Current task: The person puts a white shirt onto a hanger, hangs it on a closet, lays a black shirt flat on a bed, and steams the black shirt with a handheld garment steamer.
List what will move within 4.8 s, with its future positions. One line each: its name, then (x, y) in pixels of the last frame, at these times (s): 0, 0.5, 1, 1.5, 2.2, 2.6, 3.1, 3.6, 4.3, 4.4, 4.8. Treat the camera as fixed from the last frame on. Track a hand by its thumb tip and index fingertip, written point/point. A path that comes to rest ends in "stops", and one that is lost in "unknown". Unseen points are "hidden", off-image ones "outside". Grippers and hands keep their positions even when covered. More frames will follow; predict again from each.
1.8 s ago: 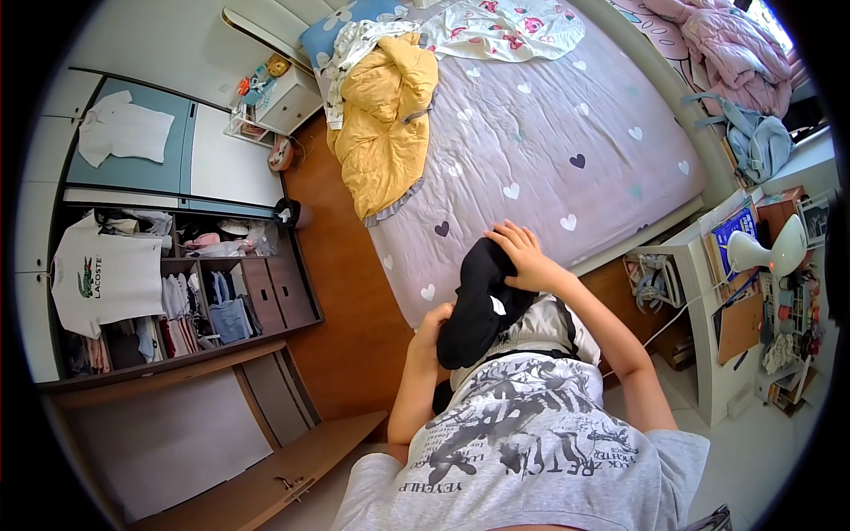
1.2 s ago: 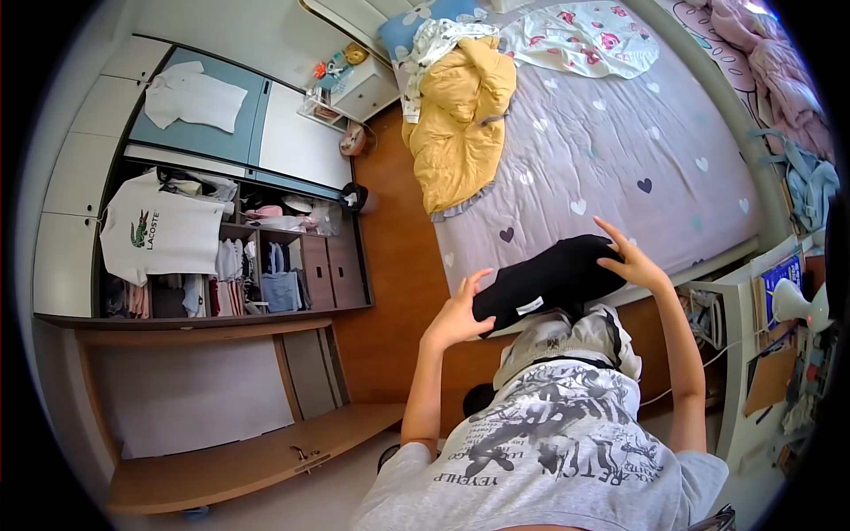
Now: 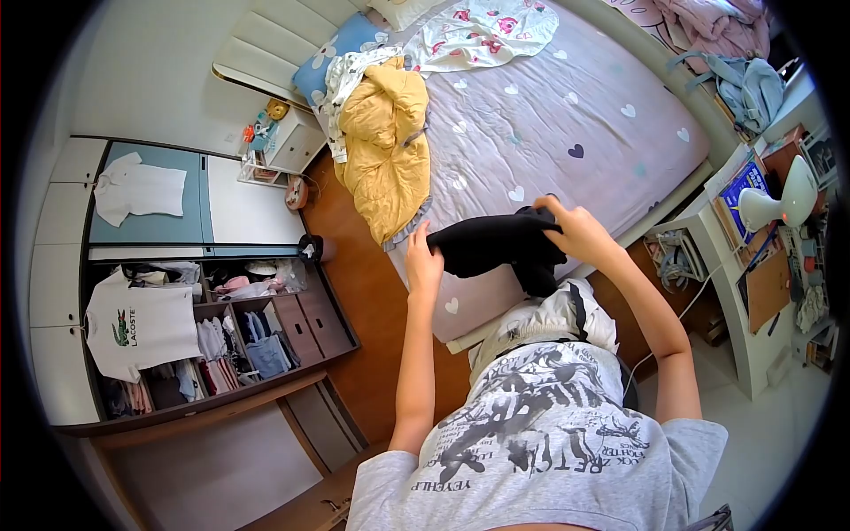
black polo shirt: (499, 246) (502, 250) (465, 235) (454, 306) (324, 318) (308, 332) (446, 308) (481, 331) (446, 345) (443, 343) (440, 317)
left hand: (430, 244)/(428, 221) (439, 261)/(451, 251) (376, 257)/(389, 243) (377, 296)/(370, 285) (210, 260)/(234, 255) (218, 314)/(217, 280) (417, 277)/(414, 245) (477, 367)/(488, 357) (455, 400)/(429, 408) (453, 397)/(425, 402) (466, 354)/(437, 353)
right hand: (549, 231)/(544, 209) (581, 221)/(568, 203) (552, 183)/(555, 175) (562, 295)/(560, 280) (515, 290)/(484, 288) (418, 326)/(418, 316) (471, 335)/(461, 339) (525, 364)/(489, 341) (518, 372)/(512, 381) (515, 372)/(508, 377) (483, 349)/(468, 332)

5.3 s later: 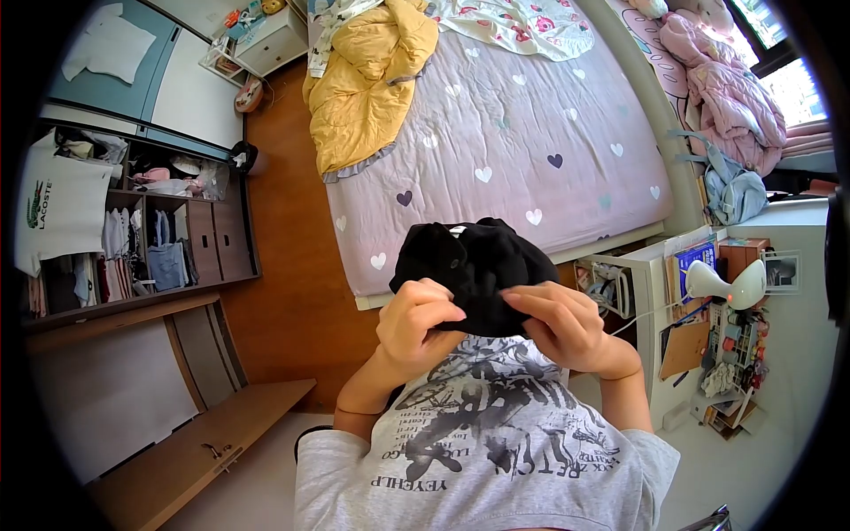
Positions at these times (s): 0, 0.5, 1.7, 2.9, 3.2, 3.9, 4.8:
black polo shirt: (475, 275) (499, 277) (469, 273) (474, 267) (474, 265) (486, 274) (524, 311)
left hand: (472, 313)/(460, 308) (467, 289)/(467, 268) (484, 293)/(473, 297) (486, 305)/(485, 289) (482, 302)/(479, 292) (487, 312)/(486, 304) (494, 283)/(488, 256)
right hand: (523, 320)/(516, 294) (546, 326)/(548, 324) (508, 316)/(500, 298) (505, 303)/(502, 286) (502, 298)/(497, 286) (521, 317)/(515, 293) (561, 404)/(574, 366)

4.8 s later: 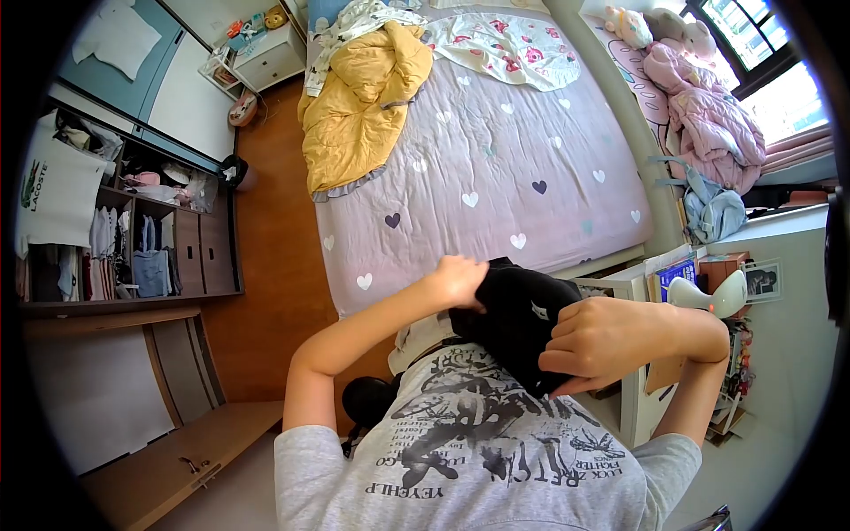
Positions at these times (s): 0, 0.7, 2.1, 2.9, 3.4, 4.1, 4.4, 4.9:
black polo shirt: (518, 319) (545, 204) (540, 199) (523, 103) (493, 100) (517, 135) (517, 159) (504, 226)
left hand: (485, 297)/(479, 272) (464, 143)/(530, 129) (453, 138)/(513, 137) outside outside (409, 107)/(401, 99) (404, 134)/(414, 119) (443, 168)/(440, 140)
right hand: (562, 396)/(572, 360) (656, 261)/(652, 247) (626, 126)/(631, 102) (557, 20)/(553, 18) (586, 32)/(580, 25) (630, 103)/(616, 94) (629, 136)/(622, 128) (625, 264)/(637, 264)

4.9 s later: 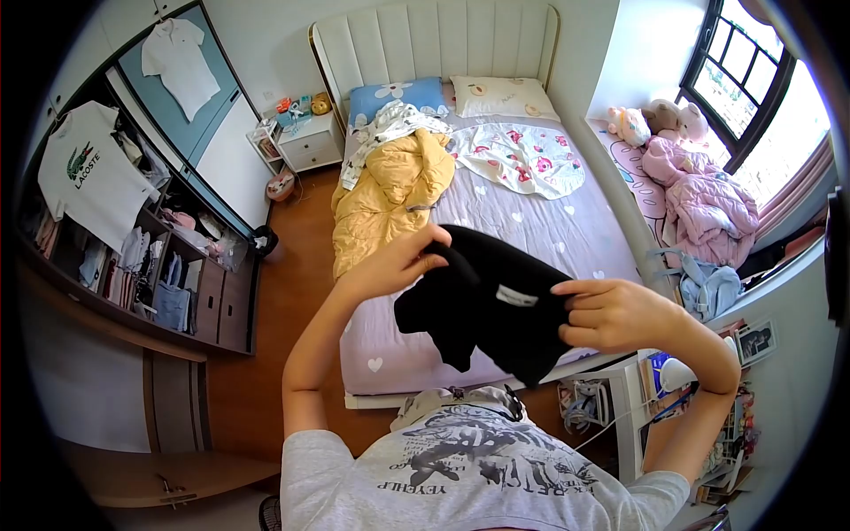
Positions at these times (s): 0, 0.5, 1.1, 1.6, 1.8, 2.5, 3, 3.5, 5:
black polo shirt: (486, 303) (476, 313) (488, 304) (492, 320) (504, 317) (567, 298) (489, 318) (475, 356) (515, 336)
left hand: (447, 262)/(446, 241) (453, 276)/(446, 250) (443, 298)/(455, 254) (501, 280)/(510, 249) (491, 289)/(505, 260) (463, 311)/(487, 320) (377, 330)/(398, 313) (382, 336)/(407, 323) (407, 331)/(403, 310)
right hand: (580, 329)/(588, 327) (546, 315)/(554, 300) (554, 308)/(552, 292) (522, 282)/(526, 239) (552, 264)/(546, 243) (664, 251)/(662, 236) (614, 311)/(619, 297) (556, 356)/(553, 340) (528, 330)/(512, 325)

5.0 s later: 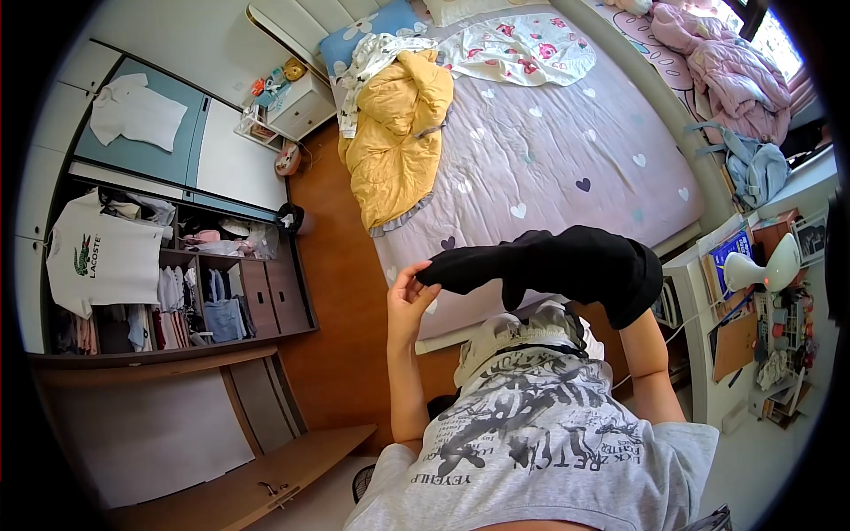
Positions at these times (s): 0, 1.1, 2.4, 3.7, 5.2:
black polo shirt: (558, 268) (551, 272) (550, 282) (545, 271) (535, 272)
left hand: (438, 285)/(427, 262) (446, 283)/(444, 276) (512, 290)/(503, 264) (503, 297)/(505, 290) (486, 290)/(496, 279)
right hand: (571, 261)/(551, 258) (547, 263)/(530, 268) (522, 293)/(506, 279) (603, 253)/(579, 250) (577, 253)/(569, 240)

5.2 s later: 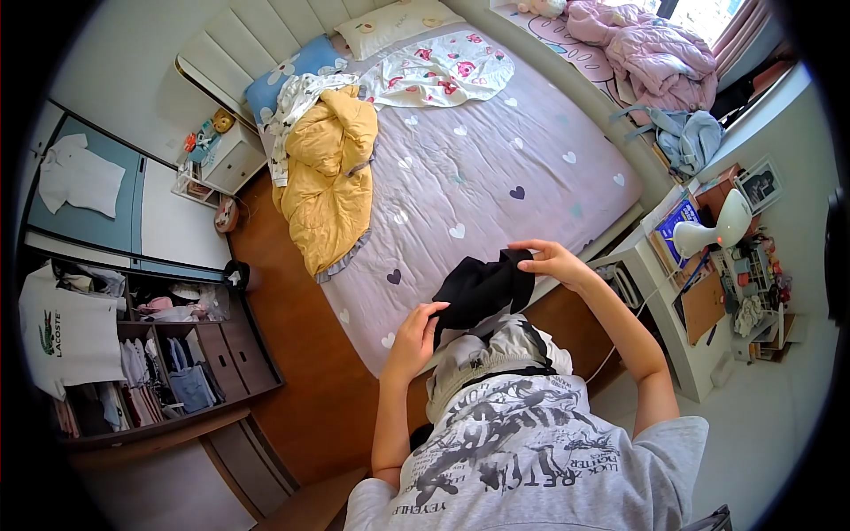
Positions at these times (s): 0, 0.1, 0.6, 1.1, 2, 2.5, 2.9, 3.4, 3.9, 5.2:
black polo shirt: (482, 289) (480, 290) (477, 287) (506, 245) (565, 223) (583, 253) (460, 226) (445, 246) (443, 244) (470, 219)
left hand: (436, 318)/(444, 304) (439, 319)/(446, 306) (436, 314)/(443, 294) (466, 282)/(461, 275) (458, 285)/(444, 287) (524, 360)/(505, 357) (410, 275)/(412, 279) (390, 277)/(391, 282) (400, 288)/(400, 290) (446, 188)/(447, 188)
right hand: (520, 262)/(511, 252) (521, 270)/(511, 255) (527, 253)/(523, 242) (557, 223)/(555, 207) (686, 160)/(694, 143) (716, 145)/(720, 136) (460, 142)/(458, 139) (406, 198)/(404, 196) (409, 198)/(408, 197) (524, 188)/(526, 196)

